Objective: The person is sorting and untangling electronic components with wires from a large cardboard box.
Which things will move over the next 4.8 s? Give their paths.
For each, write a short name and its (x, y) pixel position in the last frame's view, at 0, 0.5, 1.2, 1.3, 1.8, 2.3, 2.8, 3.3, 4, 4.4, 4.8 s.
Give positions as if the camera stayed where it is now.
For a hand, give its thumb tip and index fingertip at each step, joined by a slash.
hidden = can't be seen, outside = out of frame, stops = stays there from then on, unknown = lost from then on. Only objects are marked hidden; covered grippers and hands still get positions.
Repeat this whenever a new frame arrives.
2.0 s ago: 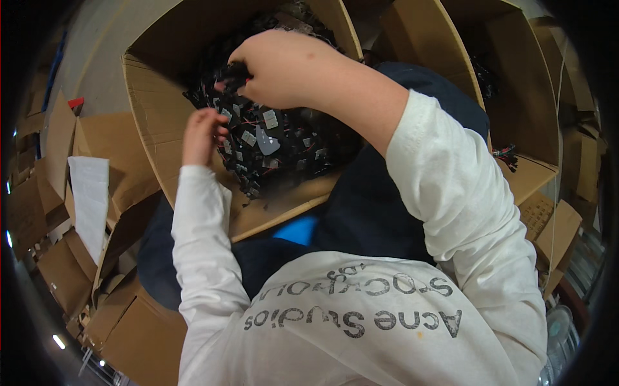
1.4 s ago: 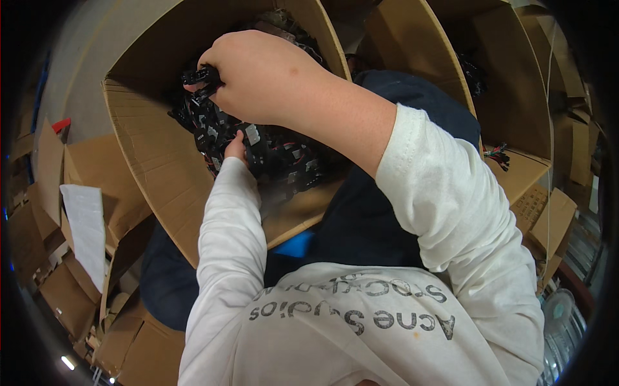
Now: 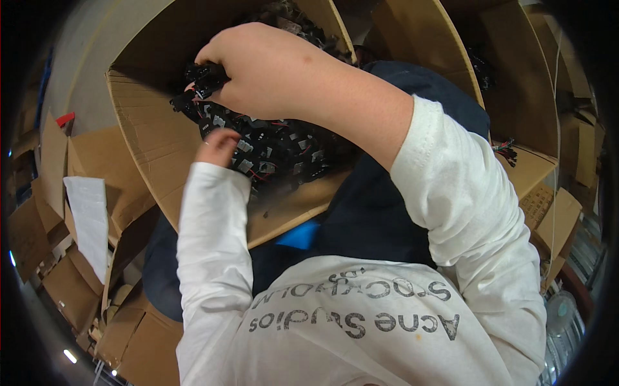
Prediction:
bundle of black wired modules: (206, 79) (223, 31) (210, 61) (201, 84) (194, 76) (206, 26) (206, 134) (201, 78) (211, 15) (202, 107) (202, 48)
black wired module: hidden hidden (192, 151) (181, 166) hidden hidden hidden hidden hidden hidden hidden
left hand: (233, 143)/(235, 135) (255, 174)/(253, 169) (177, 160)/(176, 152) (165, 157)/(163, 152) (223, 141)/(222, 123) (268, 162)/(268, 154) (187, 166)/(185, 151) (259, 156)/(259, 146) (236, 149)/(233, 144) (160, 151)/(168, 148) (159, 147)/(163, 145)
right hand: (222, 89)/(216, 80) (214, 46)/(226, 33) (212, 72)/(214, 64) (211, 99)/(205, 90) (200, 96)/(204, 81) (188, 57)/(198, 44) (220, 135)/(179, 119) (216, 90)/(206, 69) (196, 53)/(193, 47) (202, 133)/(215, 129) (192, 79)/(186, 77)

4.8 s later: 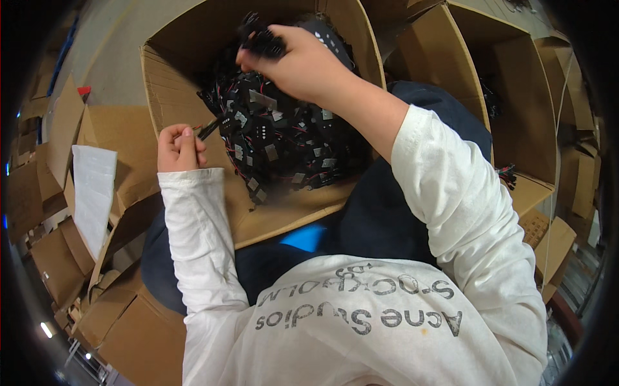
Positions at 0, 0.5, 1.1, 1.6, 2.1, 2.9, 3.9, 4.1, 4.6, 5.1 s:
bundle of black wired modules: (261, 41) (239, 74) outside (267, 19) (258, 72) (237, 8) (291, 14) (286, 18) (278, 26) (264, 35)
left hand: (189, 128)/(192, 128) (164, 93)/(219, 62) (290, 156)/(294, 150) (227, 136)/(216, 136) (192, 152)/(192, 133) (215, 135)/(211, 128) (254, 149)/(253, 142) (253, 152)/(253, 150) (265, 165)/(261, 168) (260, 155)/(252, 161)
right hand: (247, 66)/(240, 63) (252, 71)/(221, 59) (272, 2)/(275, 7) (273, 33)/(269, 20) (246, 102)/(252, 105) (205, 38)/(187, 28) (272, 23)/(282, 16) (274, 29)/(279, 23) (295, 41)/(285, 27) (271, 54)/(270, 40)

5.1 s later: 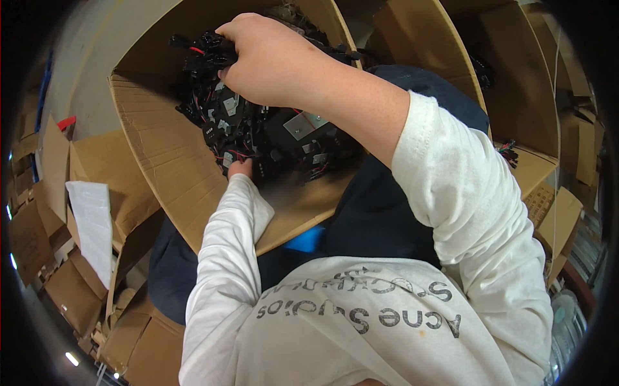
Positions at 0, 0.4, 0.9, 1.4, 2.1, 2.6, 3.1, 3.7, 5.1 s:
bundle of black wired modules: (213, 52) (217, 62) (204, 115) (209, 67) (221, 59) (238, 37) (202, 42) (209, 52) (191, 154)
black wired module: (232, 158) (190, 129) (200, 159) hidden hidden hidden hidden hidden hidden
left hand: (252, 158)/(245, 165) (177, 137)/(181, 137) (179, 134)/(181, 124) (224, 129)/(222, 124) (217, 134)/(218, 132) (184, 121)/(186, 116) (246, 150)/(233, 141) (197, 168)/(193, 167) (175, 188)/(157, 165)
right hand: (224, 73)/(221, 56) (225, 85)/(232, 74) (212, 134)/(214, 118) (195, 97)/(195, 78) (228, 88)/(235, 77) (201, 73)/(204, 71) (192, 69)/(192, 59) (192, 78)/(194, 72) (200, 161)/(189, 148)

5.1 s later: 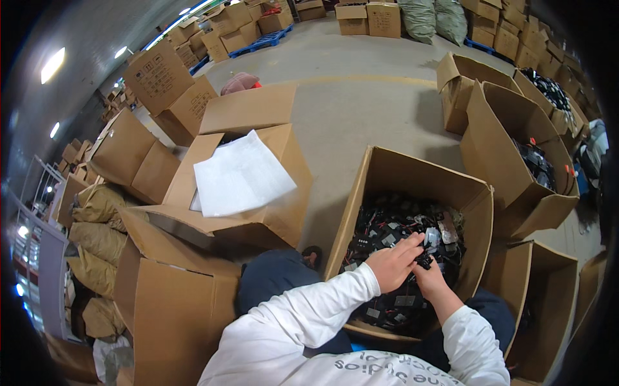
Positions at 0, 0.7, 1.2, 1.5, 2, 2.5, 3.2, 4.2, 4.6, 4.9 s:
bundle of black wired modules: (424, 261) (422, 273) (411, 293) (406, 308) (407, 322) (404, 328) (408, 329) (389, 309) (390, 322) (388, 314)
left hand: (413, 266)/(421, 251) (414, 278)/(425, 244) (426, 291)/(435, 271) (425, 291)/(418, 287) (435, 301)/(436, 288) (427, 312)/(440, 296) (431, 305)/(439, 285) (404, 285)/(418, 252) (410, 287)/(427, 271) (409, 296)/(424, 272)
right hand: (409, 264)/(409, 254) (411, 281)/(410, 270) (401, 288)/(409, 253) (398, 294)/(411, 248) (392, 304)/(383, 293) (387, 296)/(379, 288) (389, 304)/(384, 285) (401, 313)/(390, 301) (409, 311)/(384, 294) (397, 319)/(375, 300)

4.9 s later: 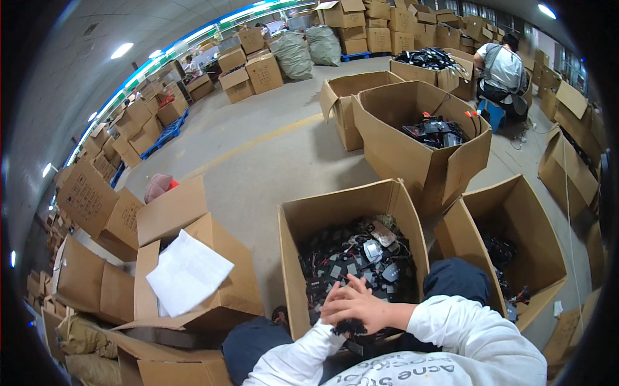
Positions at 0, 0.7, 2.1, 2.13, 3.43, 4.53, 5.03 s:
bundle of black wired modules: (350, 328) (337, 302) (351, 319) (351, 319) (349, 319) (352, 321) (358, 321)
left hand: (363, 307)/(363, 282) (348, 299)/(352, 283) (355, 311)/(365, 294) (356, 313)/(365, 296) (357, 318)/(363, 302) stops
right hand: (358, 328)/(327, 322) (352, 313)/(341, 281) (356, 320)/(350, 309) (355, 322)/(348, 310) (349, 326)/(341, 314) (355, 321)/(360, 313) (357, 322)/(348, 313)

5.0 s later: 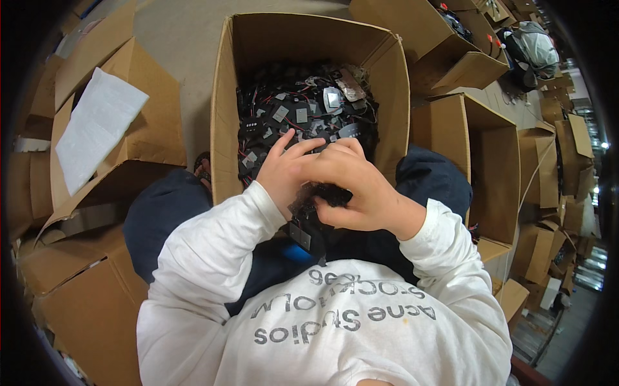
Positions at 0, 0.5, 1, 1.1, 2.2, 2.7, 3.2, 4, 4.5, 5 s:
bundle of black wired modules: (317, 199) (320, 213) (322, 206) (320, 208) (340, 238) (326, 233) (313, 211) (322, 190) (347, 154) (336, 95)
clear plastic strip: hidden hidden hidden hidden hidden (349, 79) (264, 156) (306, 116) (295, 142) (311, 132)
left hand: (312, 191)/(330, 171) (321, 189)/(338, 168) (319, 192)/(333, 167) (321, 193)/(333, 171) (312, 222)/(328, 207) (306, 223)/(323, 208) (318, 205)/(333, 190) (312, 137)/(321, 152) (275, 136)/(280, 152) (297, 142)/(296, 167)
right hand: (322, 204)/(312, 187) (325, 216)/(329, 209) (325, 210)/(312, 199) (327, 213)/(310, 203) (361, 131)/(364, 128) (342, 79)/(335, 59) (302, 232)/(272, 189) (341, 179)/(316, 170) (335, 139)/(324, 122) (342, 106)/(358, 110)

